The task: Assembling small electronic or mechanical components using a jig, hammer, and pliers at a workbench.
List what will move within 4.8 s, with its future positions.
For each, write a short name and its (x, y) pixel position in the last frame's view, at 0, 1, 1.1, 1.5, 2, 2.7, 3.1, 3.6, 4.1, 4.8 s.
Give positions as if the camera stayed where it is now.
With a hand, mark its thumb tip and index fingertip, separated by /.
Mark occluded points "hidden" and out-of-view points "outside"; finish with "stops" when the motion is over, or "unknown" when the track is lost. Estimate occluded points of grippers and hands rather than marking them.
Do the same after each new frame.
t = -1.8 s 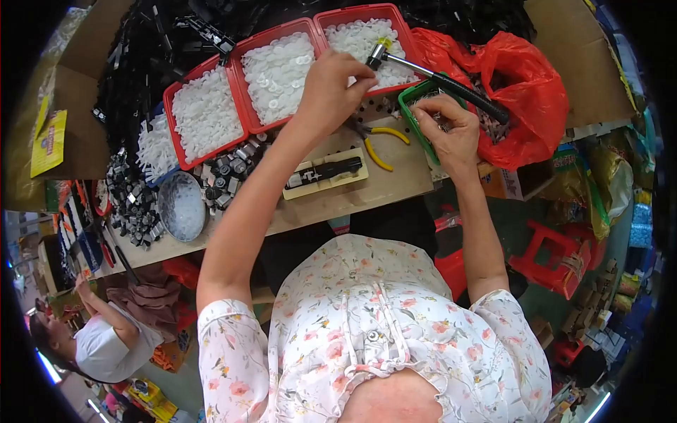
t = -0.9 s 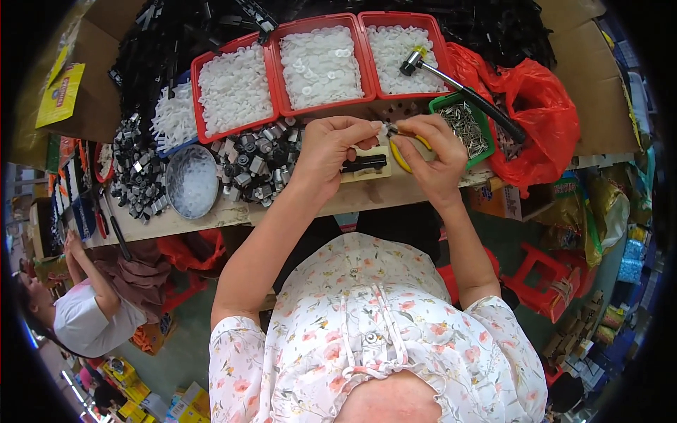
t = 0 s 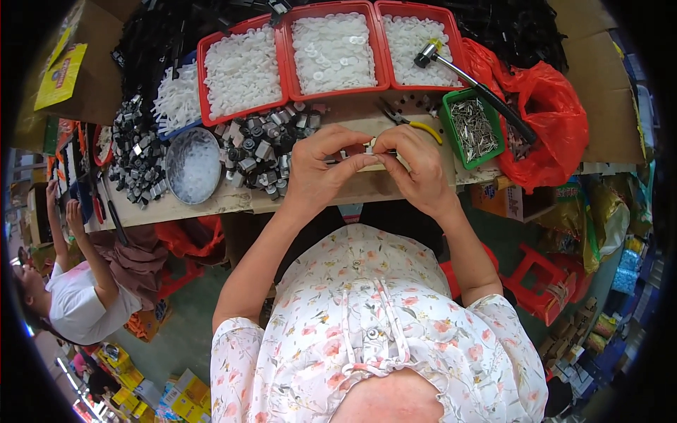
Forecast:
small white plastic gear: (370, 147) (355, 157) (358, 155) (353, 156) (353, 155) (353, 154) (353, 153) (354, 154) stops
thin metal pin: (372, 145) (349, 148) (349, 148) (349, 147) (348, 146) (349, 147) (349, 146) (350, 148) (348, 147) hidden
left hand: (371, 163)/(369, 140) (353, 176)/(354, 161) (354, 176)/(356, 160) (347, 175)/(353, 161) (347, 176)/(354, 163) (348, 174)/(355, 161) (348, 175)/(355, 160) (341, 180)/(353, 162) (339, 180)/(353, 163) (360, 170)/(355, 144)
right hand: (381, 156)/(381, 149) (367, 157)/(368, 148) (370, 155)/(368, 146) (367, 163)/(358, 152) (367, 157)/(365, 148) (365, 156)/(364, 148) (365, 158)/(361, 147) (371, 154)/(359, 141) (368, 157)/(367, 148) (374, 161)/(373, 153)

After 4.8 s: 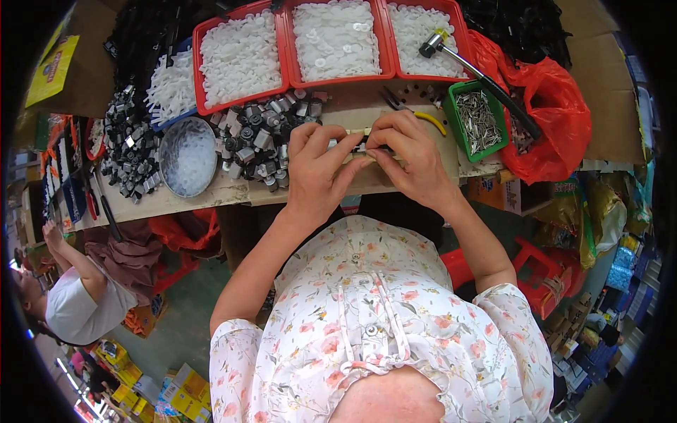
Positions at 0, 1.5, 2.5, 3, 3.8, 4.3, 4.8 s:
flat grey metal strip: hidden hidden hidden hidden (518, 134) (511, 133) (498, 131)
left hand: (362, 161)/(358, 134) (355, 166)/(358, 151) (340, 175)/(346, 160) (337, 178)/(341, 164) (203, 72)/(193, 70) (196, 69)/(186, 70) (170, 83)/(170, 83)
right hand: (377, 152)/(377, 143) (375, 151)/(363, 136) (499, 129)/(499, 121) (512, 134)/(512, 118) (522, 137)/(525, 135) (510, 131)/(513, 128) (496, 130)/(501, 125)

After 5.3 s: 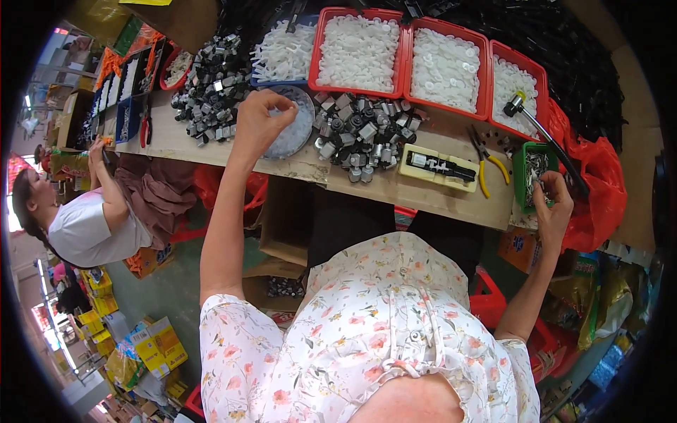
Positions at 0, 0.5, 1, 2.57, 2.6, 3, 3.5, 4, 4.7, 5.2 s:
white plastic rod: (294, 105) (297, 101) (282, 128) (286, 130) (276, 134) (271, 142) (396, 156) (425, 164) (439, 173) (440, 173)
flat grey metal strip: (537, 183) (487, 162) (491, 168) (500, 170) (498, 169) (489, 166) (459, 171) (461, 174) (465, 172) (461, 178)
left hand: (291, 110)/(287, 105) (292, 110)/(293, 105) (282, 134)/(281, 125) (292, 139)/(289, 133) (276, 140)/(272, 135) (274, 148)/(270, 143) (384, 162)/(385, 147) (413, 163)/(416, 160) (429, 175)/(435, 163) (436, 175)/(437, 166)
right hand: (539, 183)/(543, 180) (490, 168)/(494, 155) (486, 171)/(488, 160) (496, 173)/(505, 163) (497, 174)/(505, 163) (488, 169)/(497, 159) (460, 176)/(471, 161) (462, 181)/(475, 166) (470, 178)/(480, 162) (461, 187)/(470, 169)

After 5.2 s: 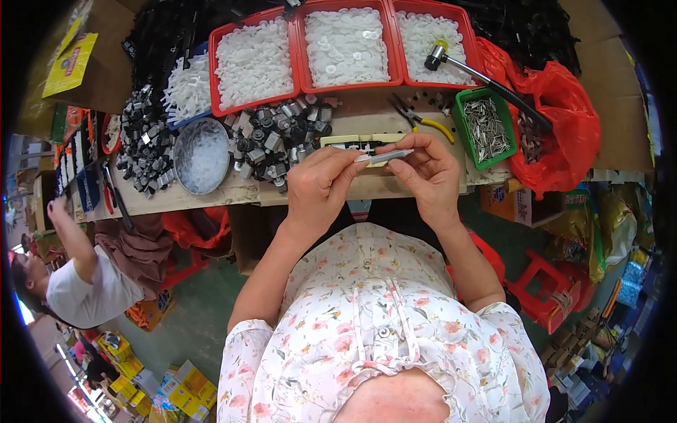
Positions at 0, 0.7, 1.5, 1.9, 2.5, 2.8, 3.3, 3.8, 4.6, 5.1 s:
black plastic casing cover: hidden hidden hidden hidden hidden hidden hidden (384, 114) (360, 149) (373, 148)
left hand: (359, 161)/(358, 152) (366, 160)/(367, 147) (360, 157)/(357, 143) (372, 151)/(370, 140) (374, 158)/(376, 148) (372, 155)/(374, 144) (361, 150)/(361, 135) (343, 111)/(347, 104) (333, 147)/(323, 131) (359, 171)/(364, 143)
right hand: (391, 166)/(397, 143) (402, 175)/(404, 149) (402, 163)/(403, 142) (400, 161)/(399, 140) (406, 160)/(407, 144) (463, 33)/(464, 19) outside (390, 131)/(386, 105) (376, 159)/(370, 138) (457, 75)/(460, 62)

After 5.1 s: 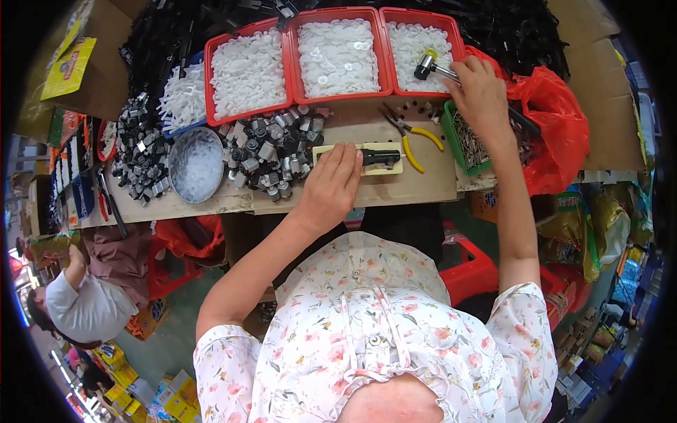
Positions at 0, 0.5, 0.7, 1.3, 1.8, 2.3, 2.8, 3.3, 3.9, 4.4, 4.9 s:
small mallet with yellow and black head: (476, 88) (462, 144) (444, 180) (441, 185) (411, 168) (416, 164) (421, 178) (439, 191) (474, 104) (472, 86) (472, 86)
yellow-handled pliers: (409, 134) (409, 134) (409, 134) (409, 134) (409, 134) (409, 134) (409, 134) (409, 134) (409, 134) (409, 134) (424, 146)
black plastic casing with mechanism: hidden hidden hidden hidden hidden hidden hidden hidden (363, 158) (369, 158) (357, 173)
black plastic casing cover: (365, 157) (365, 155) (366, 155) (366, 156) (359, 152) (361, 153) (354, 157) (359, 154) (361, 154) (369, 155) (358, 169)
left hand: (351, 180)/(356, 152) (351, 174)/(357, 150) (351, 173)/(358, 148) (354, 175)/(359, 151) (372, 195)/(375, 164) (364, 198)/(365, 174) (347, 189)/(347, 169) (362, 177)/(364, 161) (361, 175)/(364, 159) (364, 168)/(365, 145) (364, 182)/(361, 155)
right hand: (447, 83)/(450, 70) (442, 137)/(445, 120) (427, 171)/(421, 149) (419, 176)/(415, 152) (390, 160)/(376, 134) (393, 155)/(385, 120) (403, 168)/(393, 143) (430, 175)/(432, 148) (454, 95)/(453, 75) (419, 147)/(425, 138) (434, 155)/(431, 148)

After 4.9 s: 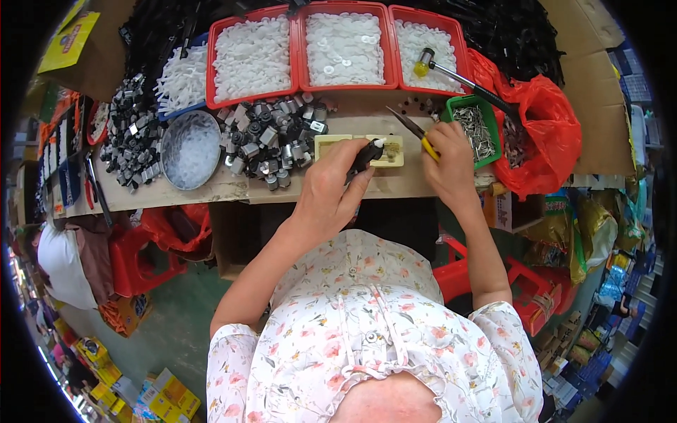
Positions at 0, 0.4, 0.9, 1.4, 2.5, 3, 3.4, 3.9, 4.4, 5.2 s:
yellow-handled pliers: (425, 141) (423, 170) (415, 196) (412, 154) (406, 136) (398, 136) stops
black plastic casing with mechanism: (360, 163) (375, 169) (369, 201) (294, 221) hidden hidden hidden hidden hidden hidden
black plastic casing cover: (361, 160) (377, 166) (371, 197) (294, 220) hidden hidden hidden hidden hidden hidden
black plastic casing half: hidden hidden hidden hidden (199, 11) (348, 161) (356, 148) stops
small silver motor: hidden hidden hidden hidden hidden hidden hidden hidden (309, 183) (333, 149)
left hand: (366, 172)/(365, 145) (384, 179)/(379, 153) (380, 191)/(375, 205) (310, 221)/(303, 232) (197, 18)/(194, 17) (326, 165)/(329, 157) (286, 182)/(282, 177) (271, 189)/(264, 180) (274, 192)/(266, 183) (321, 175)/(315, 155)
right hand: (433, 151)/(430, 144) (434, 184)/(425, 177) (422, 195)/(420, 193) (417, 173)/(416, 160) (420, 163)/(417, 136) (372, 173)/(364, 158) (378, 161)/(369, 149) (306, 192)/(298, 174) (313, 197)/(311, 180) (345, 155)/(341, 139)

